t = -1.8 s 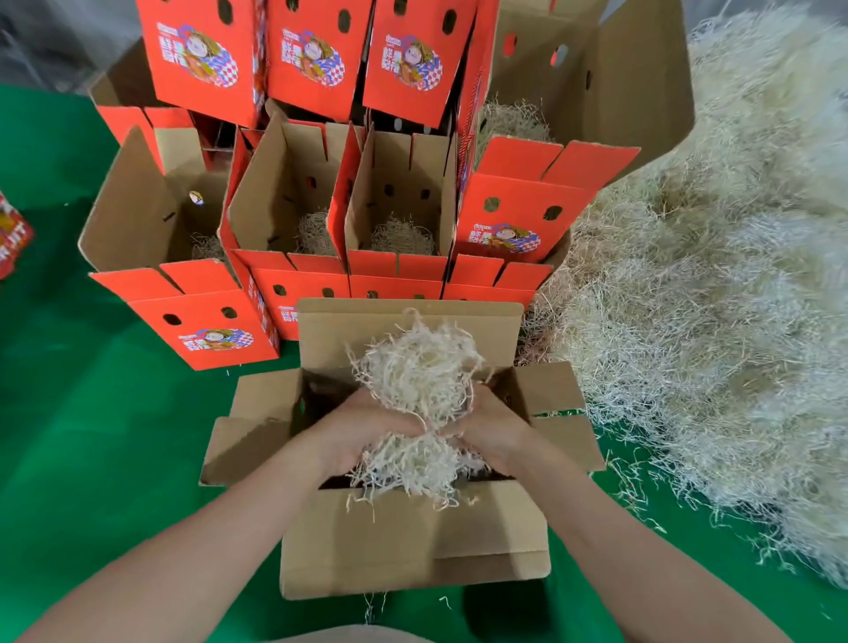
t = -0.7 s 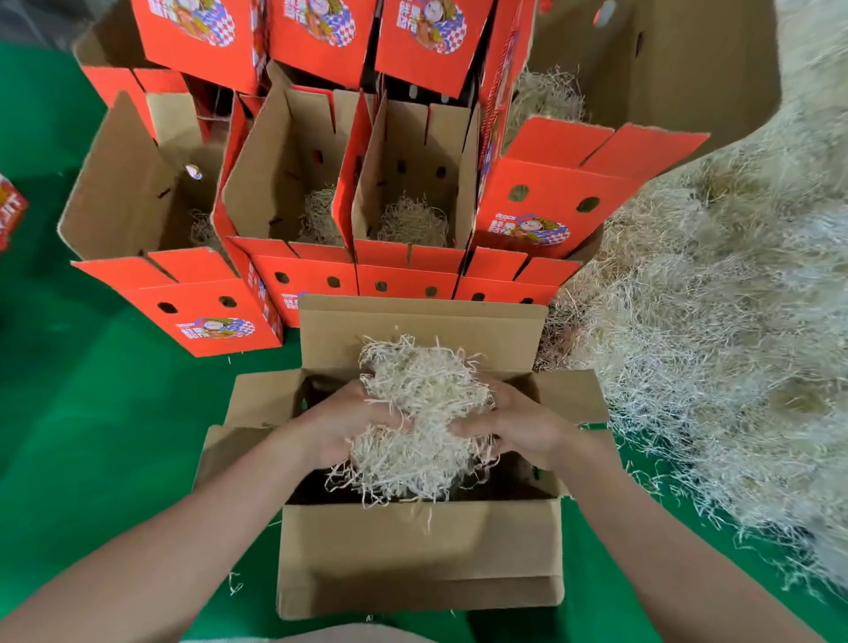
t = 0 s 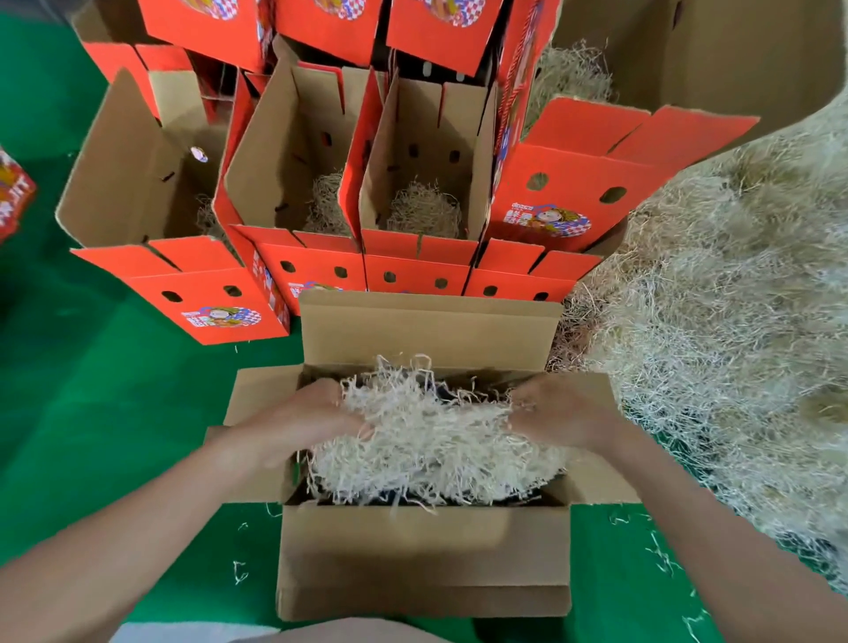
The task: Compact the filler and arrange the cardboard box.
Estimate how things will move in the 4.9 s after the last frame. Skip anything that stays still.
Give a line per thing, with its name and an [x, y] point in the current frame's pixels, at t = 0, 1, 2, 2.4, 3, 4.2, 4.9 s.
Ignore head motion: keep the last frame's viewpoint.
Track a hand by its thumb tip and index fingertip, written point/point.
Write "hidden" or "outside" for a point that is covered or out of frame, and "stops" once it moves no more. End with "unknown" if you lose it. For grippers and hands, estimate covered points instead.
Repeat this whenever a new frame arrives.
bunch of shredded paper filler: [427, 444] [413, 450] [405, 444] [413, 457] stops
left hand: [372, 430]/[354, 402] [387, 400]/[378, 395] [337, 465]/[336, 462] [355, 437]/[357, 449] [413, 462]/[421, 463] [430, 458]/[430, 456] [344, 452]/[356, 446]
right hand: [498, 416]/[507, 421] [440, 402]/[446, 407] [431, 483]/[430, 482] [455, 429]/[449, 443] [477, 454]/[470, 457] [480, 434]/[467, 427] [479, 462]/[476, 459]

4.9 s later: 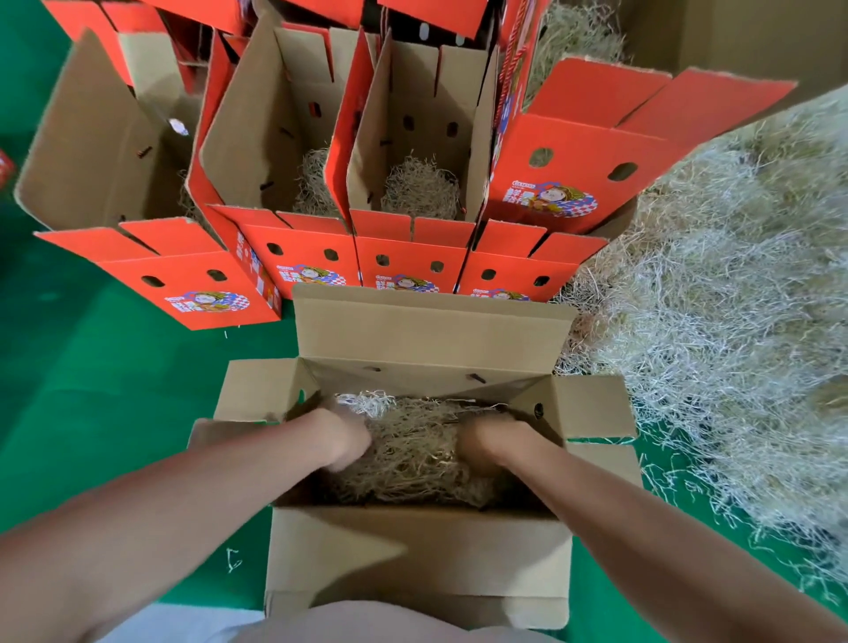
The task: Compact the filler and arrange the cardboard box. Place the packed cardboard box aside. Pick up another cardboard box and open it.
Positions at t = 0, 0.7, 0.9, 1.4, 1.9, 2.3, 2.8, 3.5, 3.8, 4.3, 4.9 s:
red cardboard fruit box: [421, 504] [419, 509] [420, 491] [276, 432] [260, 434] [74, 260] outside outside [386, 4] outside outside
bunch of shredded paper filler: [413, 451] [432, 469] [423, 479] outside stops
left hand: [337, 441]/[350, 434] [398, 451]/[362, 464] [369, 452]/[331, 469] [224, 425]/[196, 382] [121, 456]/[110, 460] [322, 322]/[222, 160] unknown
right hand: [475, 451]/[472, 447] [536, 378]/[564, 382] [518, 376]/[544, 378] [383, 348]/[416, 368] [371, 338]/[366, 336] [380, 243]/[374, 243] outside [410, 35]/outside [363, 7]/outside outside outside

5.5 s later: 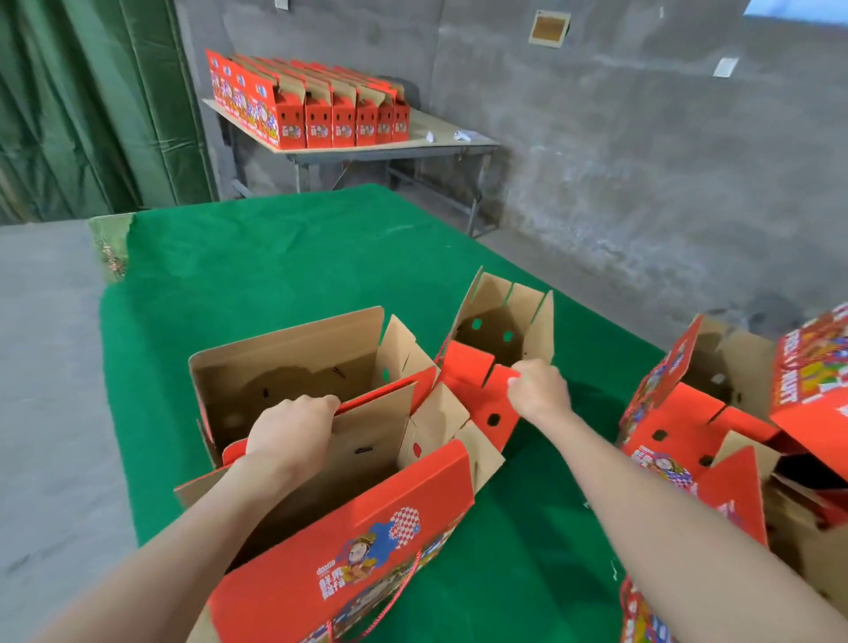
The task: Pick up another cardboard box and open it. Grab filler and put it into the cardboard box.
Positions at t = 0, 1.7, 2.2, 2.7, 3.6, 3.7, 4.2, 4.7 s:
red cardboard fruit box: [494, 351] outside hidden hidden hidden hidden hidden hidden
left hand: [325, 417]/[337, 412] outside unknown

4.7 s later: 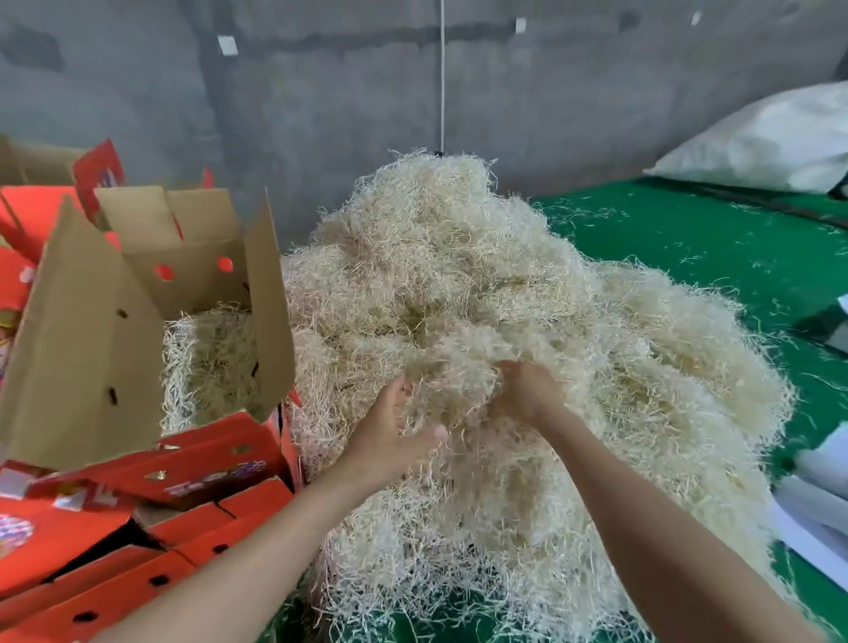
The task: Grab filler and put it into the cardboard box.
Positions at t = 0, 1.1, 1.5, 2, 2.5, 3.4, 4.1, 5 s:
bunch of shredded paper filler: [454, 384] [399, 368] [396, 421] [401, 419] [398, 391] [372, 388] [421, 390] [419, 406]
left hand: [450, 424]/[410, 365] [373, 345]/[364, 358] [378, 386]/[370, 385] [407, 434]/[408, 402] [407, 387]/[349, 348] [379, 358]/[347, 352] [407, 371]/[329, 352] [372, 411]/[367, 407]
right hand: [500, 398]/[487, 357] [404, 357]/[409, 311] [465, 435]/[467, 438] [459, 413]/[431, 375] [499, 439]/[484, 417] [471, 472]/[470, 462] [503, 349]/[508, 342] [523, 387]/[520, 342]

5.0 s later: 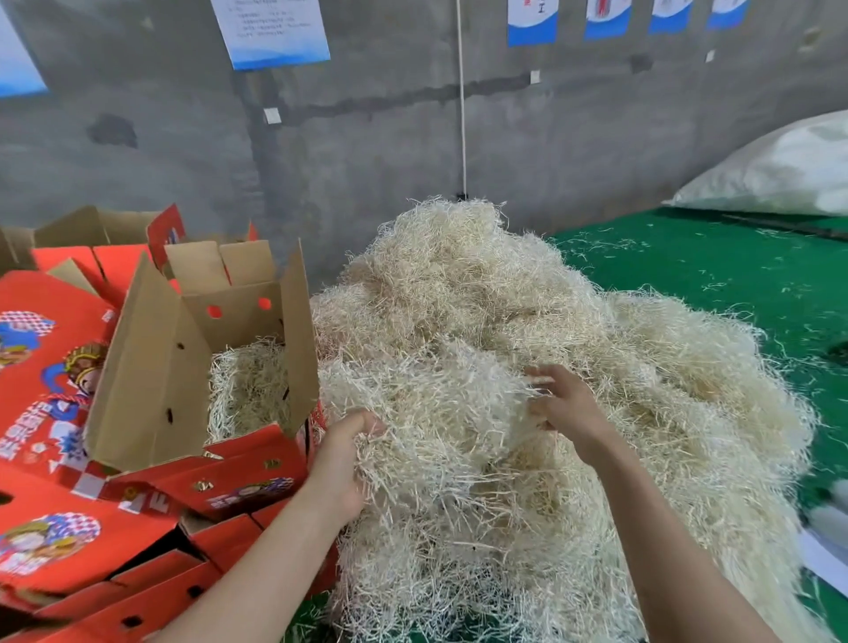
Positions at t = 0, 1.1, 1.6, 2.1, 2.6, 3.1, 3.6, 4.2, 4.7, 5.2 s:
bunch of shredded paper filler: [427, 424] [398, 372] [422, 401] [398, 359] [383, 346] [382, 344] [368, 338] [355, 321] [340, 316] [318, 296]
left hand: [385, 428]/[380, 424] [390, 340]/[393, 336] [456, 432]/[417, 429] [392, 371]/[388, 358] [364, 343]/[349, 349] [370, 333]/[354, 334] [353, 323]/[353, 320] [333, 298]/[331, 305] [313, 300]/[323, 300] [290, 270]/[305, 277]
right hand: [528, 409]/[525, 367] [474, 414]/[455, 344] [437, 393]/[430, 366] [456, 425]/[467, 433] [515, 457]/[527, 428] [484, 393]/[483, 373] [478, 466]/[474, 462] [464, 362]/[472, 308] [492, 442]/[486, 461] [448, 418]/[439, 331]

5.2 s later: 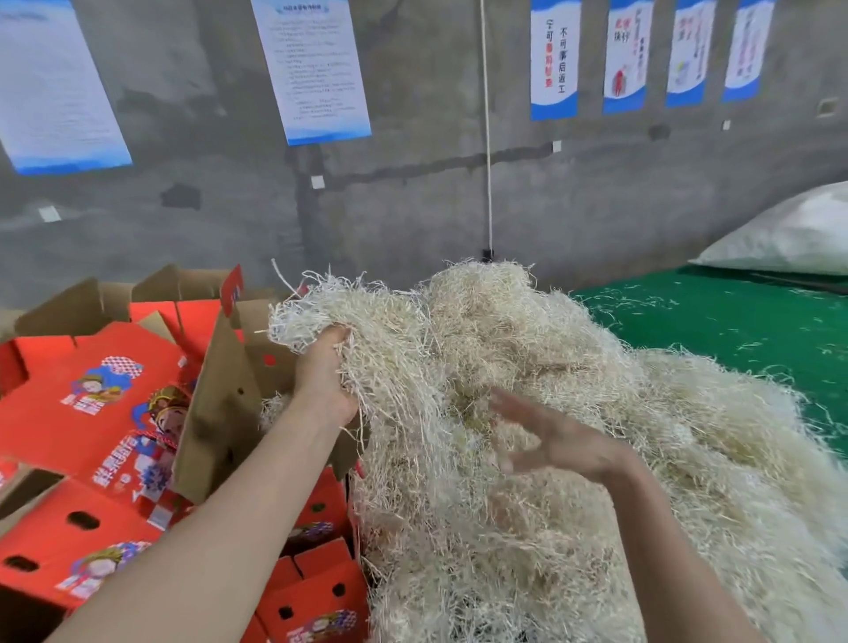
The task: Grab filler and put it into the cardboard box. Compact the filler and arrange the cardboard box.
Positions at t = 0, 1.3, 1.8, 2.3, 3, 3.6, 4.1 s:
bunch of shredded paper filler: [371, 351] [380, 342] [247, 552] outside outside outside outside
left hand: [350, 329]/[360, 334] [351, 363]/[350, 354] unknown
right hand: [488, 468]/[478, 385] [490, 426]/[469, 369] outside outside outside outside outside

